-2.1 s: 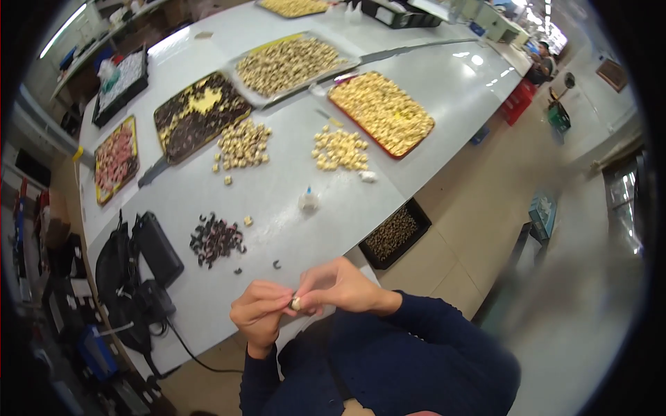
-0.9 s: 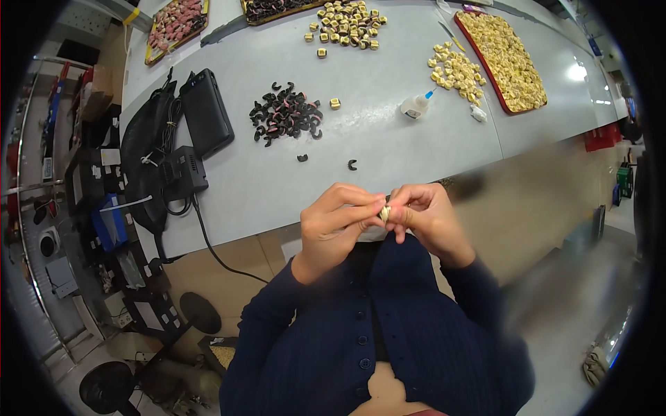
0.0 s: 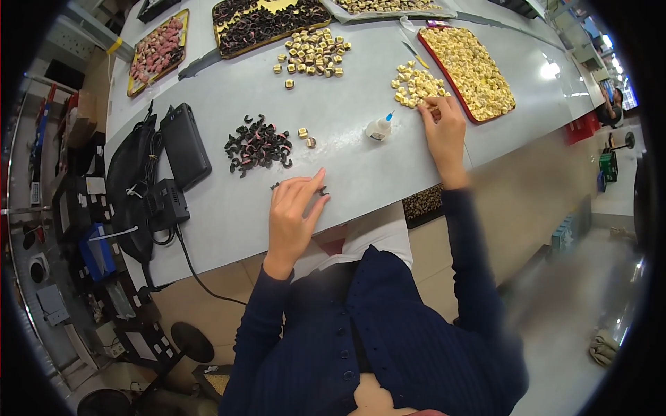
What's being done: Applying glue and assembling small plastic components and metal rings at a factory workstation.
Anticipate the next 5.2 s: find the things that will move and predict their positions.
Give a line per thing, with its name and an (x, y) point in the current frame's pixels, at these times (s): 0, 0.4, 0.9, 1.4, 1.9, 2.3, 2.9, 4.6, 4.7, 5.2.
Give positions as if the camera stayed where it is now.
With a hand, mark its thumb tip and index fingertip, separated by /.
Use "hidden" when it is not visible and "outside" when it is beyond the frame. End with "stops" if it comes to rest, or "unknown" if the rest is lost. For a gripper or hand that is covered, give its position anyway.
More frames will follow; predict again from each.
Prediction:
cream plastic piece: hidden hidden (341, 196) (328, 205) (338, 207) (339, 214) (412, 154) (439, 143) (441, 142) (387, 167)
black C-shaped clip: (324, 191) (324, 191) (321, 204) (320, 202) (322, 208) (329, 214) hidden hidden hidden hidden
left hand: (321, 198)/(323, 170) (325, 204)/(323, 175) (315, 213)/(305, 186) (318, 213)/(308, 190) (329, 214)/(319, 189) (332, 221)/(325, 200) (274, 197)/(273, 189) (277, 202)/(275, 194) (283, 199)/(281, 191) (283, 198)/(282, 189)
right hand: (422, 106)/(428, 99) (427, 129)/(427, 120) (346, 203)/(339, 190) (334, 206)/(333, 197) (344, 205)/(341, 194) (343, 215)/(331, 205) (416, 158)/(407, 143) (436, 144)/(427, 131) (441, 141)/(432, 133) (382, 170)/(378, 163)

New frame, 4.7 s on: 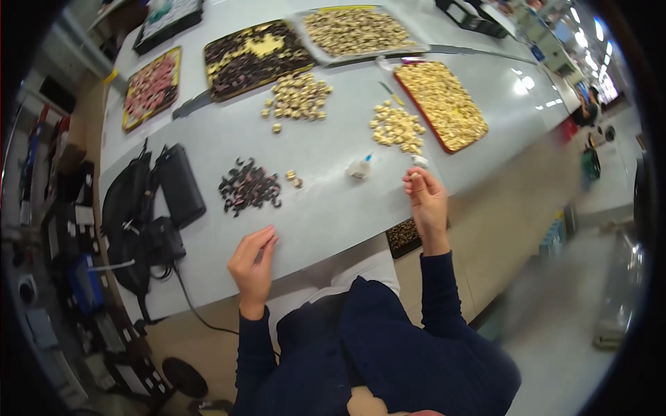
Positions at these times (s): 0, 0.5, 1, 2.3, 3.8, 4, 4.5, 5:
glue bottle with blue nozzle: (359, 168) (359, 168) (359, 168) (381, 163) (348, 209) (352, 209) (349, 211) (361, 200)
cream plastic piece with dark band: (298, 182) (298, 182) (301, 178) (291, 140) stops
cream plastic piece with dark band: (290, 175) (290, 175) (290, 175) (276, 149) stops
cream plastic piece: (415, 176) (366, 204) hidden hidden hidden hidden hidden hidden
black C-shaped clip: (263, 227) (263, 227) (263, 227) (263, 227) (303, 226) stops
left hand: (272, 239)/(270, 231) (272, 237)/(271, 229) (276, 233)/(273, 222) (308, 240)/(295, 212) (305, 235)/(286, 200) (305, 235)/(286, 201) (302, 235)/(286, 202) (282, 222)/(271, 203)
right hand: (416, 175)/(407, 168) (362, 207)/(358, 201) (298, 183)/(297, 165) (380, 166)/(381, 151) (335, 207)/(344, 196) (339, 206)/(347, 196) (336, 207)/(344, 199) (351, 193)/(357, 189)

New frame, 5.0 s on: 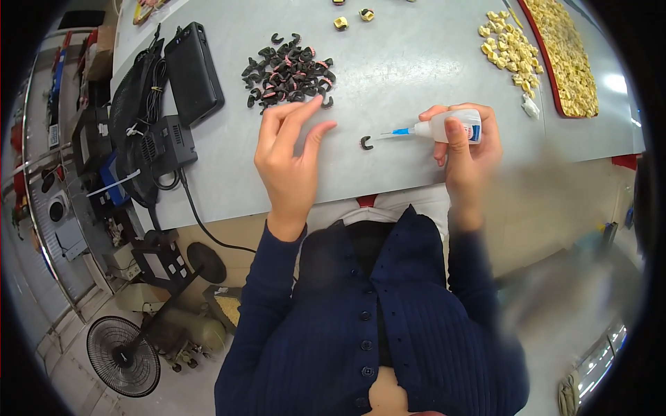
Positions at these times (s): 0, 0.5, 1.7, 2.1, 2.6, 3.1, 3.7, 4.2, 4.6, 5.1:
glue bottle with blue nozzle: (451, 127) (448, 128) (434, 104) (431, 104) (404, 110) (404, 109) (405, 112) (408, 112) (423, 107) (423, 105)
black C-shaped clip: (328, 103) hidden (346, 128) (324, 124) (341, 128) stops
left hand: (334, 127)/(321, 99) (332, 137)/(328, 126) (349, 136)/(347, 115) (323, 134)/(321, 110) (344, 135)/(323, 95) (345, 136)/(321, 94) (342, 135)/(321, 94) (342, 135)/(321, 94) (322, 127)/(304, 98) (272, 116)/(267, 109)
right hand: (445, 116)/(453, 113) (441, 116)/(450, 113) (434, 91)/(431, 86) (432, 91)/(430, 85) (390, 104)/(405, 95) (390, 101)/(403, 94) (394, 101)/(405, 97) (393, 104)/(407, 97) (412, 94)/(422, 94) (421, 91)/(421, 89)

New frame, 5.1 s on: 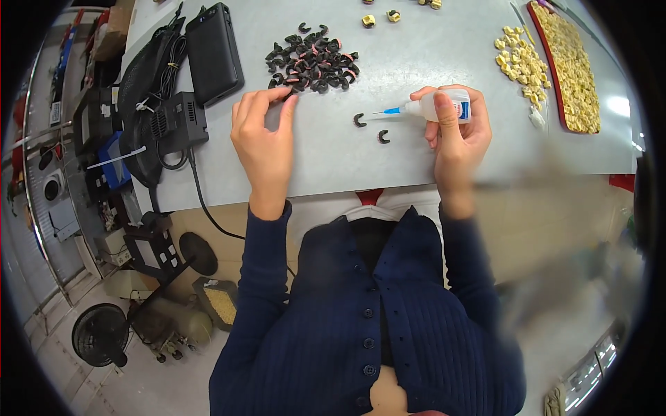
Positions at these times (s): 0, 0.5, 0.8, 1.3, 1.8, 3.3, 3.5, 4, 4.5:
glue bottle with blue nozzle: (441, 106) (441, 105) (443, 104) (446, 82) (426, 92) (420, 124) (416, 126) (425, 122) (440, 115)
left hand: (291, 103)/(286, 96) (315, 136)/(316, 125) (316, 135)/(311, 127) (357, 142)/(356, 129) (354, 143)/(348, 119) (352, 154)/(347, 115) (352, 154)/(347, 114) (351, 153)/(346, 117) (297, 105)/(296, 95)
right hand: (441, 92)/(440, 91) (440, 91)/(439, 91) (441, 89)/(440, 91) (447, 71)/(443, 75) (425, 84)/(423, 84) (404, 115)/(416, 104) (400, 119)/(413, 108) (410, 115)/(421, 106) (436, 101)/(435, 98)

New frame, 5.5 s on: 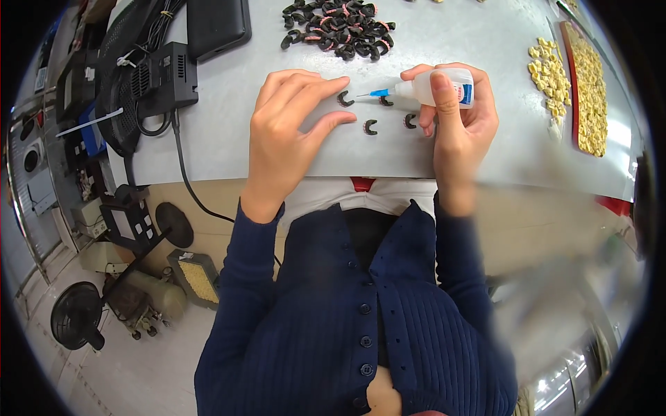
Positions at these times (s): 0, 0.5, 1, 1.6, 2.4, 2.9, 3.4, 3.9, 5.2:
glue bottle with blue nozzle: (438, 87) (425, 88) (426, 88) (426, 93) (496, 84) (508, 81) stops
black C-shaped clip: (344, 99) (346, 99) (347, 100) (347, 100) (347, 101) (343, 99) (337, 91) (378, 132) (430, 199)
cream plastic piece: hidden hidden hidden hidden hidden hidden hidden (524, 186) (450, 225)
right hand: (438, 71)/(437, 70) (414, 77)/(428, 70) (415, 77)/(429, 71) (416, 78)/(425, 74) (480, 86)/(505, 78) (522, 92)/(540, 84) (542, 85)/(548, 82) (483, 168)/(491, 146) (432, 209)/(423, 178)

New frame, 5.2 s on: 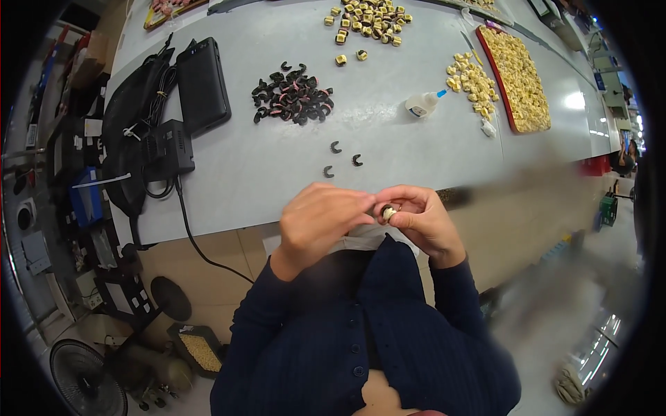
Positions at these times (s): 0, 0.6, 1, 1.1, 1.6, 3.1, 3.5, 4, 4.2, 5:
black C-shaped clip: (357, 160) (357, 160) (357, 160) (357, 160) (357, 160) (372, 177) (363, 189) (364, 188) (363, 190) (440, 157)
black C-shaped clip: (383, 211) (437, 178) (438, 157) (438, 152) (439, 130) hidden hidden hidden hidden hidden
cream plastic piece: (389, 214) (441, 174) (453, 172) (455, 171) (446, 129) (439, 116) stops
cream plastic piece: hidden hidden hidden hidden hidden (393, 182) (368, 191) (369, 190) (368, 192) (443, 159)
left hand: (365, 217)/(366, 195) (343, 178)/(347, 160) (351, 174)/(352, 152) (352, 173)/(353, 151) (356, 171)/(362, 147) (369, 187)/(370, 159) (359, 197)/(361, 172) (364, 199)/(364, 176) (364, 203)/(360, 178) (363, 199)/(356, 176)
right hand: (390, 221)/(377, 199) (444, 176)/(431, 169) (449, 174)/(439, 167) (452, 172)/(442, 166) (440, 136)/(440, 123) (394, 185)/(389, 173) (376, 190)/(370, 180) (375, 189)/(369, 183) (373, 192)/(368, 186) (445, 164)/(433, 143)

